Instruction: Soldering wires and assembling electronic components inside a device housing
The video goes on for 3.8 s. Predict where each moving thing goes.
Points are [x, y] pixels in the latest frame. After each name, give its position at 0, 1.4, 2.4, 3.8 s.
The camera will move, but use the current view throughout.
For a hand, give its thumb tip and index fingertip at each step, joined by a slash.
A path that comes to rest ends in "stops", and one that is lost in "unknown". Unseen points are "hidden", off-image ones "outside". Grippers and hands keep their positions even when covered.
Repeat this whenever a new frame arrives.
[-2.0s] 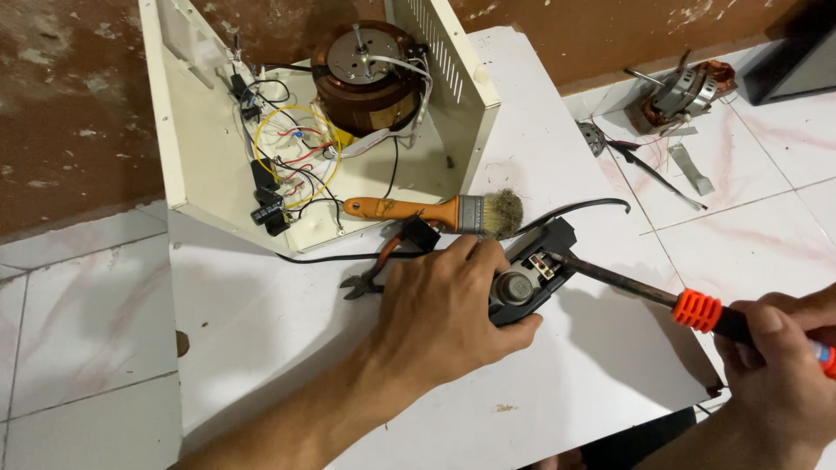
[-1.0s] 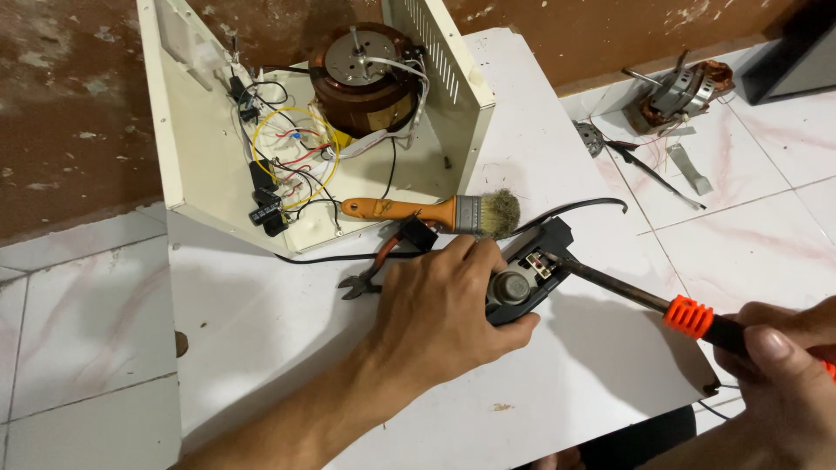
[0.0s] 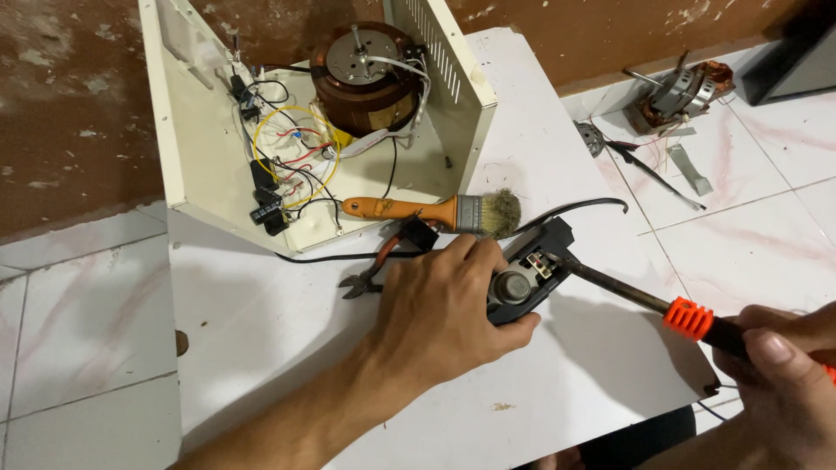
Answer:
soldering iron with orange and black handle: [688, 319] [696, 304] [692, 307] [694, 290]
right hand: [765, 340]/[762, 323] [727, 320]/[755, 324] [751, 307]/[759, 319] [773, 275]/[776, 311]

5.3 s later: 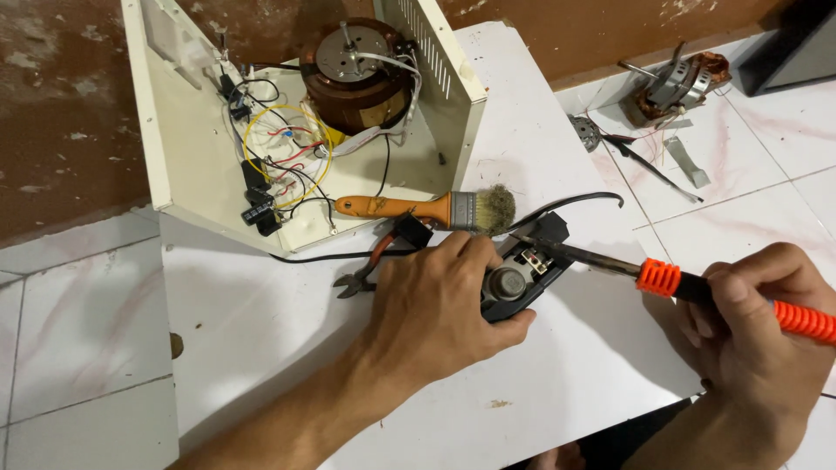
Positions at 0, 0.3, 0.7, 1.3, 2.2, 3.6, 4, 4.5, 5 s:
soldering iron with orange and black handle: [658, 278] [656, 283] [655, 287] [651, 283] [645, 280] [624, 290] [617, 288] [621, 293] [634, 282]
left hand: [528, 314]/[490, 274] [528, 314]/[489, 274] [530, 312]/[486, 276] [529, 309]/[483, 285] [528, 308]/[482, 289] [534, 306]/[485, 286] [531, 297]/[484, 283] [532, 303]/[482, 285] [536, 308]/[488, 288]
right hand: [725, 272]/[741, 300] [718, 287]/[738, 308] [711, 292]/[730, 313] [709, 288]/[728, 311] [689, 290]/[709, 304] [675, 366]/[665, 362] [656, 370]/[648, 359] [666, 379]/[652, 355] [687, 350]/[668, 346]

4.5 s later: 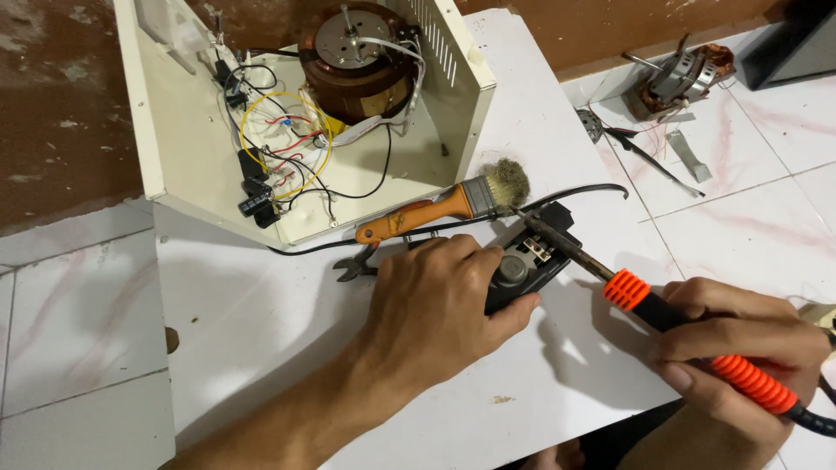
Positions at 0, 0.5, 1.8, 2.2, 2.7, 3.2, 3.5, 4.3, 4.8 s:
soldering iron with orange and black handle: [627, 290] [640, 279] [717, 252] [653, 291] [638, 287] [635, 288] stops
right hand: [673, 378]/[658, 353] [694, 349]/[674, 345] [778, 330]/[754, 322] [722, 352]/[703, 323] [696, 346]/[678, 326] [690, 347]/[672, 331] [689, 347]/[671, 335] stops

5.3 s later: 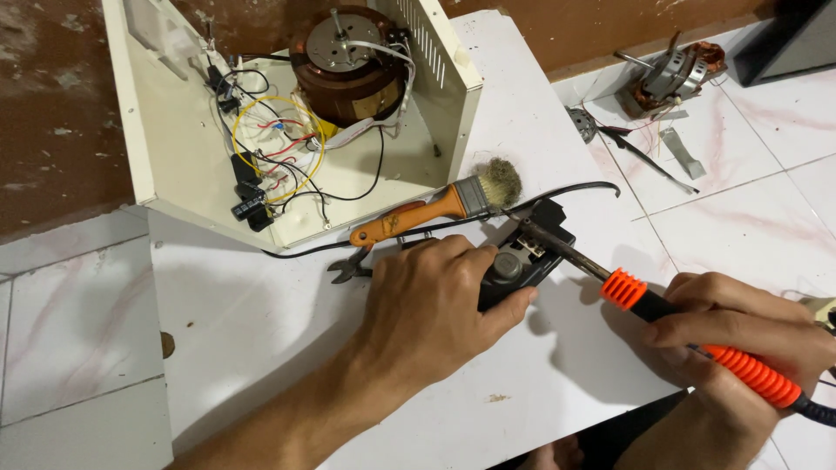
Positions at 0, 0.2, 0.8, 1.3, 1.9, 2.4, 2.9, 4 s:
soldering iron with orange and black handle: [623, 290] [622, 289] [623, 289] [622, 291] [621, 292] [623, 290] [622, 288] [714, 300]
right hand: [673, 336]/[655, 328] [671, 328]/[659, 341] [670, 338]/[655, 333] [673, 339]/[655, 336] [660, 332]/[652, 344] [676, 327]/[659, 344] [682, 333]/[657, 331] [777, 309]/[782, 319]

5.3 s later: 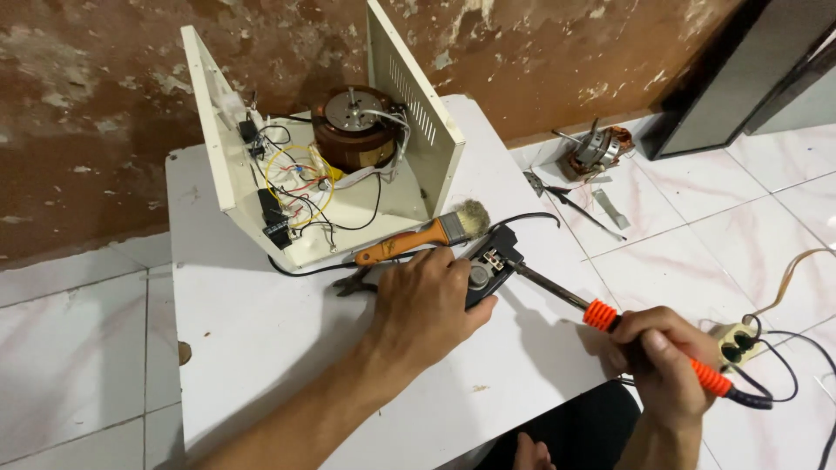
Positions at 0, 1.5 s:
right hand: [651, 338]/[624, 341] [647, 342]/[622, 358]

